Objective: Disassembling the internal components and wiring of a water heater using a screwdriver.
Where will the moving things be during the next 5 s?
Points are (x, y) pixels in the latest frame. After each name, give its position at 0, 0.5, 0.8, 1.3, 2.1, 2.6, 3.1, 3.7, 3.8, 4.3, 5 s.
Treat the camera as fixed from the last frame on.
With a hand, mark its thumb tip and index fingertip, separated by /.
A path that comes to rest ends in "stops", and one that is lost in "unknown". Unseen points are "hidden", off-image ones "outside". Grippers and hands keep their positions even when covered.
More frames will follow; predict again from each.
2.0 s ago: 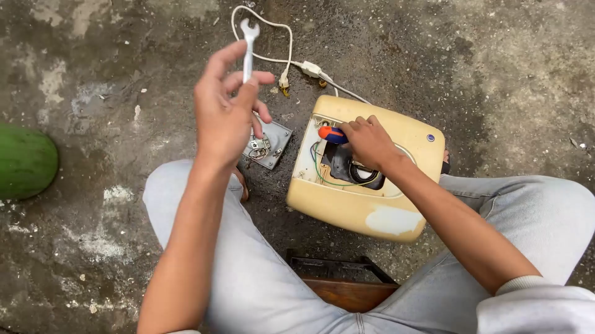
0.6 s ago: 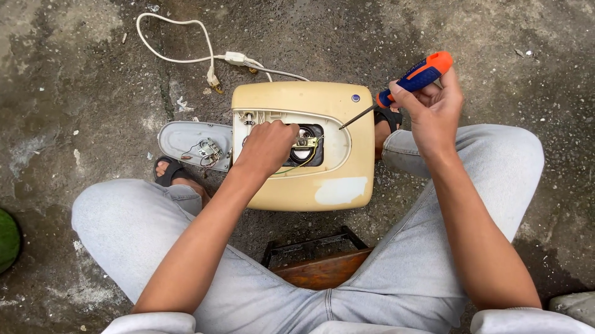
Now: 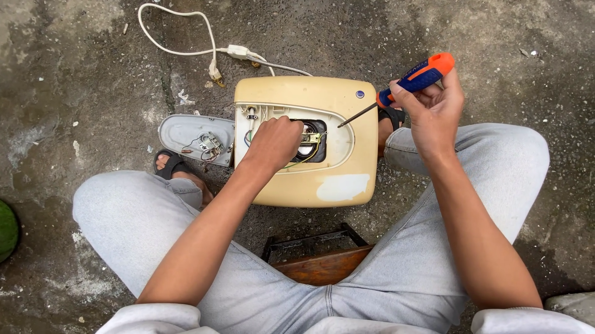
orange and blue screwdriver: (396, 91) (384, 145) (385, 87) (266, 62) (294, 106) (295, 110) (296, 109) (311, 120) (308, 116) (295, 112) (293, 118)
cream water heater: (306, 142) (306, 142) (306, 142) (306, 142) (306, 142) (306, 142) (306, 142) (306, 142) (307, 142) (309, 149) (304, 156)
left hand: (286, 134)/(288, 140) (303, 138)/(302, 137) (313, 138)/(305, 130) (313, 139)/(305, 130) (302, 134)/(303, 133) (291, 128)/(311, 143) (291, 128)/(300, 153) (246, 151)/(226, 158) (247, 156)/(234, 159) (250, 179)/(241, 185) (293, 158)/(300, 162)
right hand: (391, 86)/(420, 70) (411, 143)/(424, 141) (424, 54)/(419, 53) (241, 7)/(251, 28) (263, 63)/(273, 83) (270, 80)/(281, 84) (276, 80)/(287, 85) (287, 88)/(297, 91) (287, 81)/(296, 86) (270, 78)/(280, 86) (264, 83)/(275, 92)

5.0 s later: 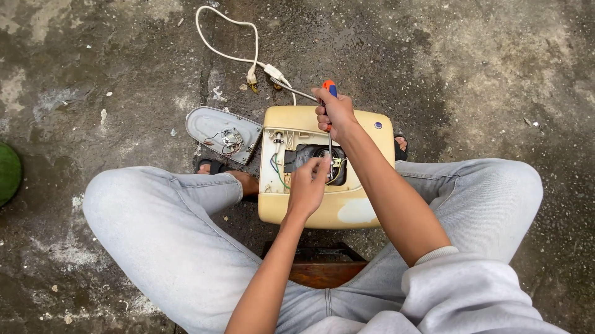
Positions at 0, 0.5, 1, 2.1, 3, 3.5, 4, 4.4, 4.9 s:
orange and blue screwdriver: (329, 126) (327, 125) (326, 133) (331, 125) (328, 125) (325, 110) (326, 115) (268, 120) (293, 125)
left hand: (328, 158)/(330, 165) (339, 158)/(341, 160) (339, 158)/(337, 160) (331, 159)/(331, 175) (325, 167)/(329, 155) (325, 163)/(327, 159) (324, 163)/(327, 159) (325, 166)/(326, 159) (334, 168)/(330, 153)
right hand: (312, 90)/(319, 100) (311, 89)/(317, 100) (305, 95)/(312, 106) (323, 90)/(329, 97) (312, 84)/(318, 97) (304, 67)/(314, 77) (306, 74)/(316, 87) (239, 120)/(248, 118) (257, 105)/(262, 103)

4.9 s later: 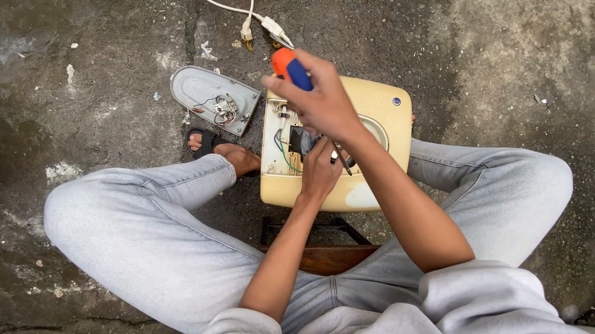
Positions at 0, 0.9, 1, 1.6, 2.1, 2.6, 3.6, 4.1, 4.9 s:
small silver wrench: (334, 156) hidden hidden (201, 91) stops
orange and blue screwdriver: (312, 107) (443, 144) (439, 144) (393, 137) (385, 133) (381, 132) (337, 68) (390, 165) (381, 167)
gray thermostat assembly with wires: (224, 108) (224, 108) (224, 108) (224, 108) (231, 105) (229, 109) (300, 101) (317, 129) (310, 143)
left hand: (345, 149)/(342, 132) (251, 77)/(268, 105) (196, 75)/(223, 92) (195, 101)/(200, 87) (231, 110)/(225, 96) (223, 113)/(223, 107) (305, 116)/(284, 95) (321, 126)/(305, 133) (317, 134)/(310, 146)
right hand: (270, 81)/(274, 77) (449, 94)/(449, 108) (445, 94)/(445, 109) (387, 107)/(394, 112) (379, 108)/(383, 115) (375, 108)/(379, 114) (305, 73)/(310, 56) (355, 145)/(369, 151) (346, 159)/(348, 138)

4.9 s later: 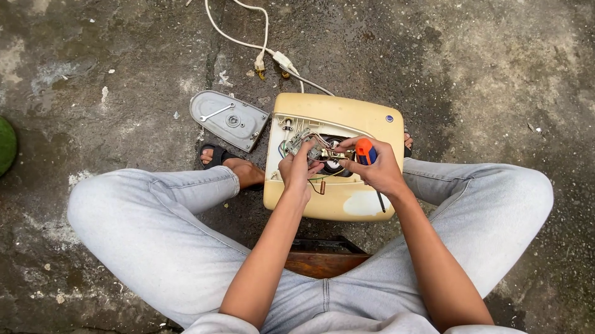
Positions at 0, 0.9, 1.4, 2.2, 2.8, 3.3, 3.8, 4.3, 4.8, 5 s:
orange and blue screwdriver: (372, 172) (359, 165) (349, 165) (345, 158) (347, 152) (335, 162) (333, 162) (332, 162) stops
gray thermostat assembly with wires: (307, 148) (319, 145) (314, 144) (310, 144) (314, 137) (300, 144) stops
left hand: (314, 142)/(308, 155) (316, 141)/(319, 158) (329, 143)/(323, 153) (331, 149)/(319, 149) (310, 167)/(288, 142) (282, 156)/(281, 148) (289, 155)/(290, 151) (295, 153)/(295, 151) stops
right hand: (339, 164)/(341, 146) (340, 151)/(350, 132) (329, 165)/(335, 137) (329, 161)/(326, 130) (328, 157)/(331, 133) (314, 163)/(314, 141) stops

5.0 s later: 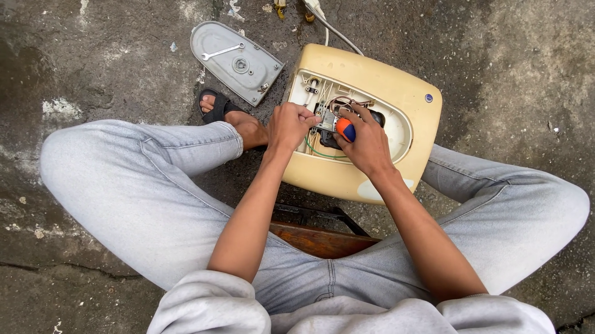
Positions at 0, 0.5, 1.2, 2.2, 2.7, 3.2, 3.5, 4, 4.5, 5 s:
orange and blue screwdriver: (352, 136) (352, 134) (375, 124) (350, 140) (338, 127) (337, 119) (334, 118) (339, 127) stops
right hand: (338, 138)/(341, 113) (339, 137)/(341, 116) (349, 115)/(363, 99) (340, 130)/(351, 127) (327, 128)/(349, 110) (347, 120)/(336, 84) (332, 122)/(337, 107) (349, 138)/(345, 115) (331, 117)/(348, 103) (338, 142)/(331, 118)

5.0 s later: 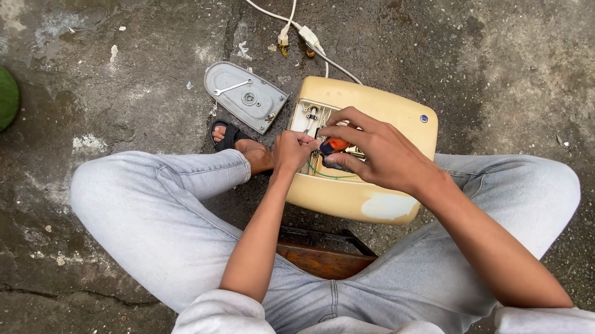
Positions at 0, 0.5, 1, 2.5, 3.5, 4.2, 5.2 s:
orange and blue screwdriver: (330, 146) (333, 141) (333, 141) (336, 143) (335, 139) (346, 141) (328, 148)
left hand: (316, 144)/(314, 142) (318, 143)/(316, 141) (318, 143)/(315, 142) (317, 144)/(315, 142) (318, 143)/(315, 141) (309, 147)/(311, 142) (314, 158)/(313, 156)
right hand: (332, 159)/(325, 138) (328, 146)/(323, 117) (346, 149)/(341, 129) (328, 150)/(320, 114) (343, 149)/(336, 126) (324, 143)/(366, 144) (333, 160)/(325, 140)

